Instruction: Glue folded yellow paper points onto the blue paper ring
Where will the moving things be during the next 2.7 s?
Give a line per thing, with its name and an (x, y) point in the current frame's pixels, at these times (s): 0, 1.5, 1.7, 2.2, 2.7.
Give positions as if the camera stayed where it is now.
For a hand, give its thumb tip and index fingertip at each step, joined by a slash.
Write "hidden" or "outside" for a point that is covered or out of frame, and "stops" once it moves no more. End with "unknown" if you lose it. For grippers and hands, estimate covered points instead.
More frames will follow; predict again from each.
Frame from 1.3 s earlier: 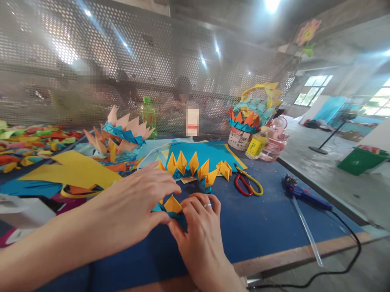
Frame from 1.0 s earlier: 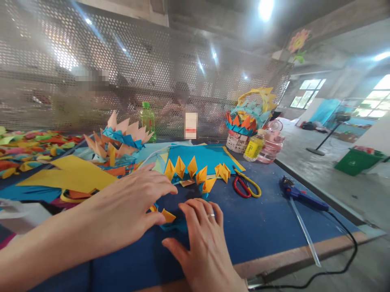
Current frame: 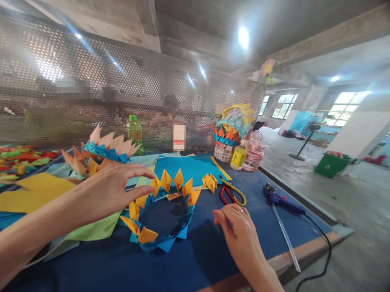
folded yellow paper point: hidden (183, 226) (184, 208) (174, 209) (172, 192)
left hand: (153, 181)/(154, 180) (195, 224)/(189, 235) (194, 207)/(189, 215) (183, 204)/(183, 210) (177, 189)/(177, 197)
right hand: (215, 211)/(218, 226) (193, 229)/(180, 251) (185, 225)/(182, 230) (193, 236)/(197, 246) (293, 205)/(286, 194)

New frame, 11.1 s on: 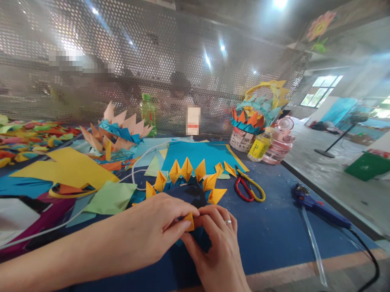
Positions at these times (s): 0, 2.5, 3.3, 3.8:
folded yellow paper point: hidden (185, 229) (188, 233) (185, 220)
right hand: (186, 230)/(192, 229) (177, 239)/(178, 237) (178, 243)/(178, 224) (193, 242)/(194, 214)

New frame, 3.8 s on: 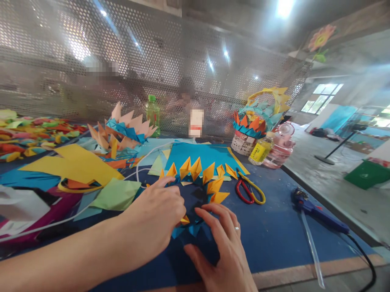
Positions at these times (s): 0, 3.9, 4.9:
blue paper ring with yellow points: (190, 199) (182, 202) (182, 202)
folded yellow paper point: (185, 220) (170, 219) (170, 219)

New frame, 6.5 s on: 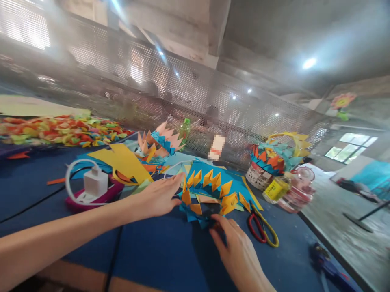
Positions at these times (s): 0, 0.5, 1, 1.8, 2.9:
folded yellow paper point: (240, 198) (244, 199) (234, 195) (232, 213) (235, 205)
left hand: (180, 196)/(187, 175) (219, 174)/(221, 180) (221, 178)/(223, 182) (246, 200)/(236, 201) (243, 210)/(233, 207)
right hand: (218, 225)/(213, 218) (246, 203)/(246, 203) (232, 193)/(235, 191) (247, 217)/(226, 216) (235, 216)/(228, 224)

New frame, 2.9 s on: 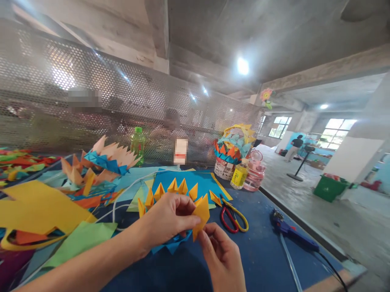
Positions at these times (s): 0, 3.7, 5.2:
folded yellow paper point: (200, 216) (176, 199) (178, 206)
left hand: (205, 221)/(197, 221) (184, 186)/(181, 195) (184, 195)/(177, 206)

